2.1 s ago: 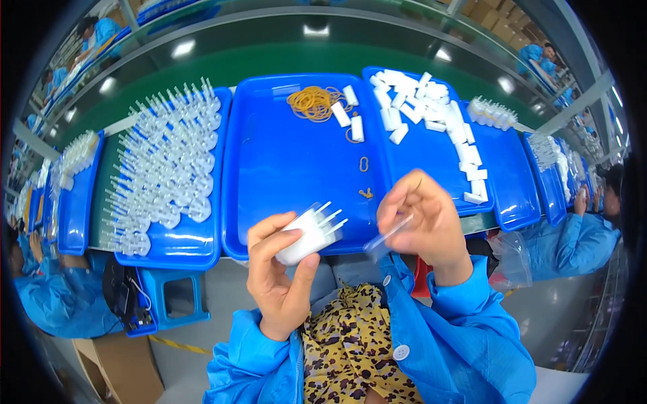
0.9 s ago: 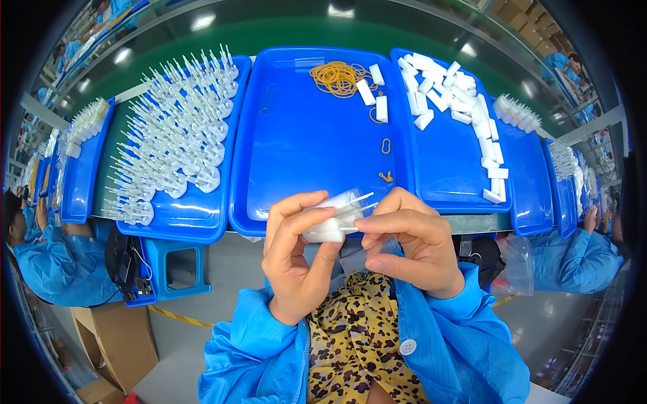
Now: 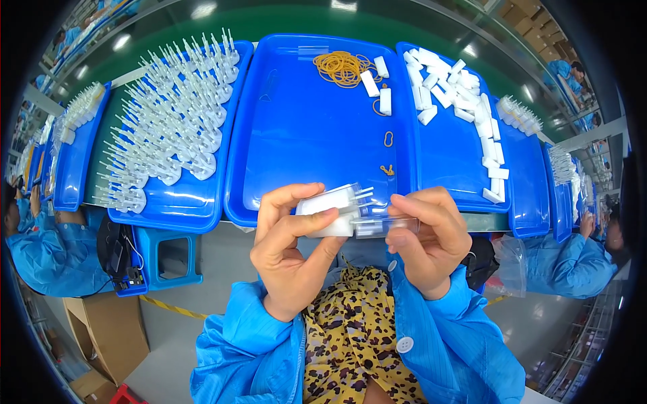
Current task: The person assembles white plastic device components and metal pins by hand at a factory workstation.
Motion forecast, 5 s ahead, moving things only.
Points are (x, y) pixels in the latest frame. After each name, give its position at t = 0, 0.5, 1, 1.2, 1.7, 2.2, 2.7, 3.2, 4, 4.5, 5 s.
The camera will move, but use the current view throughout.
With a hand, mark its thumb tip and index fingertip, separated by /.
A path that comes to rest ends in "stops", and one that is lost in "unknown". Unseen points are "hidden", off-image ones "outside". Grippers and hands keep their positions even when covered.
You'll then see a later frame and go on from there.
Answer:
white plastic cylindrical assembly with pins: (330, 212) (324, 211) (324, 208) (343, 205) (358, 197) (368, 201) (349, 189) (311, 206) (307, 196) (314, 197) (319, 202)
clear plastic sleeve: (385, 226) (378, 223) (373, 214) (388, 194) (396, 174) (388, 186) hidden hidden hidden hidden hidden
clear plastic sleeve: (269, 86) (269, 86) (269, 86) (269, 86) (269, 86) (269, 86) (269, 86) (309, 109) (432, 199) (389, 243) (382, 226)
left hand: (345, 236)/(336, 216) (341, 231)/(335, 212) (335, 222)/(340, 206) (340, 232)/(342, 211) (349, 229)/(342, 192) (352, 233)/(328, 195) (340, 224)/(304, 178) (309, 240)/(280, 204) (306, 231)/(303, 198) (324, 223)/(310, 196) (333, 228)/(317, 204)
right hand: (381, 233)/(392, 198) (369, 234)/(386, 204) (376, 210)/(375, 188) (389, 192)/(394, 173) (360, 221)/(416, 140) (350, 228)/(405, 160) (341, 230)/(383, 153) (298, 89)/(276, 85) (408, 198)/(420, 178) (358, 247)/(352, 193) (373, 232)/(363, 204)

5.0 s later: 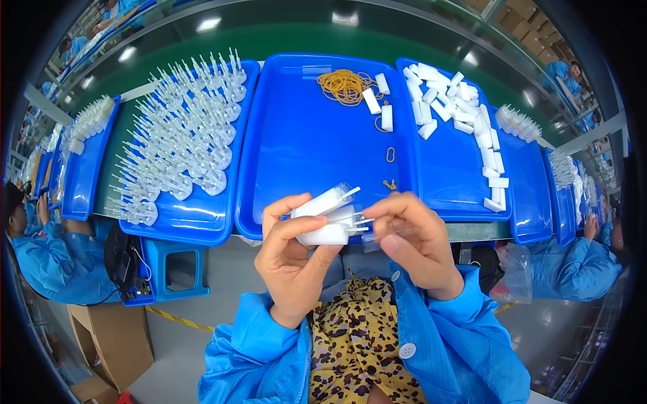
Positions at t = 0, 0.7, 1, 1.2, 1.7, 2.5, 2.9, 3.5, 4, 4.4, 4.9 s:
white plastic cylindrical assembly with pins: (326, 217) (332, 223) (331, 223) (331, 225) (345, 216) (367, 212) (378, 215) (392, 200) (401, 177) (406, 186) (433, 156)
clear plastic sleeve: (385, 238) (389, 228) (385, 229) (383, 229) (389, 204) (378, 203) hidden hidden hidden hidden hidden
left hand: (339, 241)/(324, 219) (350, 245)/(335, 226) (351, 243)/(337, 223) (353, 245)/(342, 225) (354, 245)/(348, 210) (354, 244)/(340, 213) (374, 259)/(347, 181) (401, 246)/(384, 154) (413, 225)/(352, 107) (396, 219)/(363, 102) (410, 215)/(400, 147)
right hand: (377, 245)/(368, 218) (383, 234)/(383, 212) (373, 238)/(374, 214) (370, 236)/(375, 209) (373, 214)/(387, 166) (359, 238)/(385, 180) (389, 244)/(394, 168) (400, 232)/(404, 160) (423, 218)/(400, 132) (415, 235)/(404, 140) (474, 164)/(403, 122)

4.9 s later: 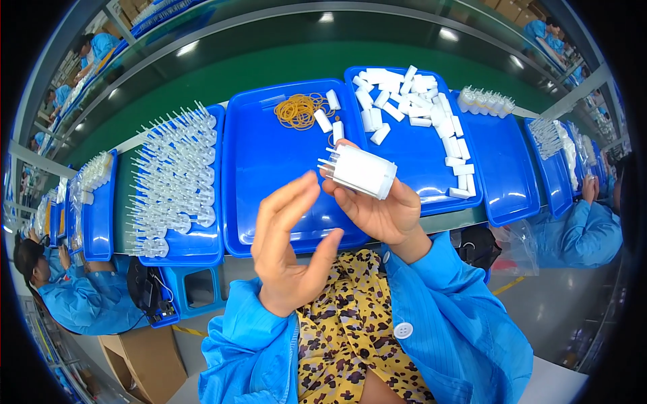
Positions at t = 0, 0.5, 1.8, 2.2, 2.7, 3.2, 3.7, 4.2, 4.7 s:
white plastic cylindrical assembly with pins: (362, 172) (321, 207) (270, 215) (275, 208) (282, 211) (286, 210) (288, 211) (284, 206) (301, 210)
yellow rubber band: hidden hidden hidden hidden hidden hidden (310, 94) (321, 77) (286, 196)
left hand: (335, 230)/(306, 185) (336, 228)/(319, 179) (291, 229)/(266, 187) (294, 225)/(272, 181) (299, 228)/(280, 185) (304, 228)/(286, 186) (304, 228)/(286, 187) (302, 223)/(284, 181) (311, 229)/(274, 176)
right hand: (396, 173)/(337, 144) (332, 231)/(338, 169) (304, 114)/(299, 114) (306, 102)/(306, 98) (323, 97)/(323, 95) (318, 97)/(316, 97) (322, 90)/(318, 87) (330, 85)/(328, 81) (307, 218)/(280, 179)

